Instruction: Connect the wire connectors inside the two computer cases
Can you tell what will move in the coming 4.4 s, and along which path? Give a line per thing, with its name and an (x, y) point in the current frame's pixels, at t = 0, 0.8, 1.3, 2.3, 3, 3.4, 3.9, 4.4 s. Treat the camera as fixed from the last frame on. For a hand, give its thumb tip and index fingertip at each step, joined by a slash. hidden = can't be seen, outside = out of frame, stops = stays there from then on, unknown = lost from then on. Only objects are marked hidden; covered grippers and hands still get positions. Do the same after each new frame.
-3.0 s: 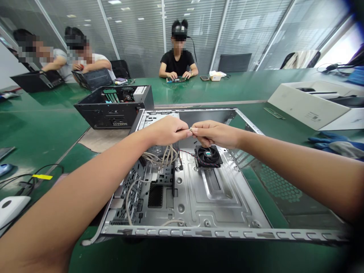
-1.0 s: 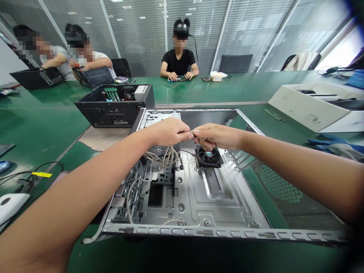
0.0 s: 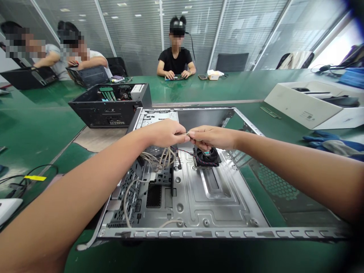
beige cable bundle with connectors: (187, 135) (189, 135) (191, 133) (193, 134) (195, 133) (194, 131) (194, 130) (190, 133)
left hand: (188, 140)/(177, 144) (189, 139)/(181, 144) (192, 137)/(184, 142) (194, 138)/(184, 144) (196, 139)/(185, 145) (191, 134)/(183, 140) (194, 134)/(182, 140) (190, 135)/(181, 144)
right hand: (186, 134)/(194, 143) (188, 135)/(194, 144) (189, 133)/(195, 142) (192, 134)/(198, 144) (199, 135)/(197, 135) (198, 136)/(194, 134) (196, 131)/(198, 136) (193, 136)/(191, 134)

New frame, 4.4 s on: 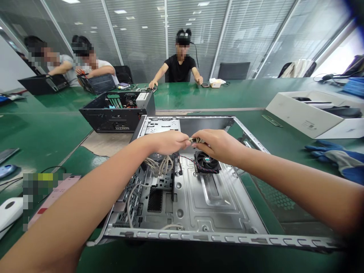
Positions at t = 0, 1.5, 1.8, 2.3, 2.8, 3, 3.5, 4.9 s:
left hand: (191, 144)/(182, 151) (187, 144)/(175, 149) (187, 145)/(176, 152) (188, 147)/(177, 153) (190, 149)/(185, 151) (192, 152)/(186, 151) (193, 150)/(187, 151) (185, 155)/(176, 157)
right hand: (194, 145)/(192, 142) (191, 143)/(190, 144) (190, 147)/(188, 144) (190, 147)/(189, 144) (196, 143)/(192, 140) (198, 144)/(194, 141) (198, 142)/(194, 140) (192, 152)/(192, 152)

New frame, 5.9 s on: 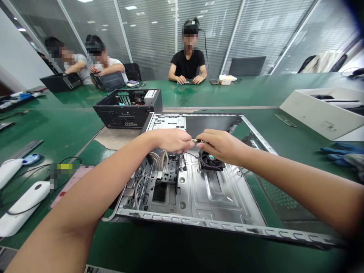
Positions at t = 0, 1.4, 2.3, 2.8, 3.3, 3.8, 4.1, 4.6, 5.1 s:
right hand: (198, 144)/(197, 145) (200, 142)/(211, 150) (193, 147)/(204, 153) (193, 150)/(198, 152) stops

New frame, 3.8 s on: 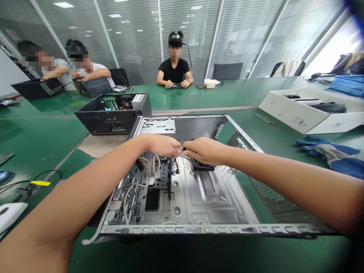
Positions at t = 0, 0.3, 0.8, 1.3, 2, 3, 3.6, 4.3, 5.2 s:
right hand: (184, 152)/(189, 155) (184, 153)/(188, 154) (184, 151)/(189, 154) (184, 153)/(189, 155) (184, 152)/(187, 152) (185, 148)/(186, 148) stops

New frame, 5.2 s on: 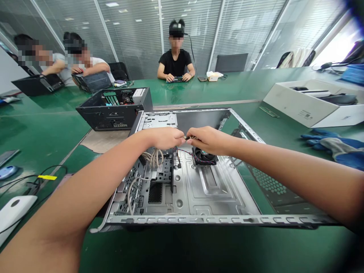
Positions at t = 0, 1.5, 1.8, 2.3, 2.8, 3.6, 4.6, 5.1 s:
left hand: (184, 142)/(178, 147) (183, 142)/(177, 148) (184, 143)/(178, 148) (185, 143)/(178, 150) (184, 142)/(178, 147) (185, 143)/(178, 149) (186, 139)/(180, 144) (188, 136)/(181, 142)
right hand: (188, 141)/(189, 142) (187, 141)/(187, 138) (187, 141)/(192, 144) (186, 140)/(198, 143) (188, 142)/(189, 140) (187, 137)/(196, 143) (188, 136)/(196, 143) (190, 131)/(194, 140)

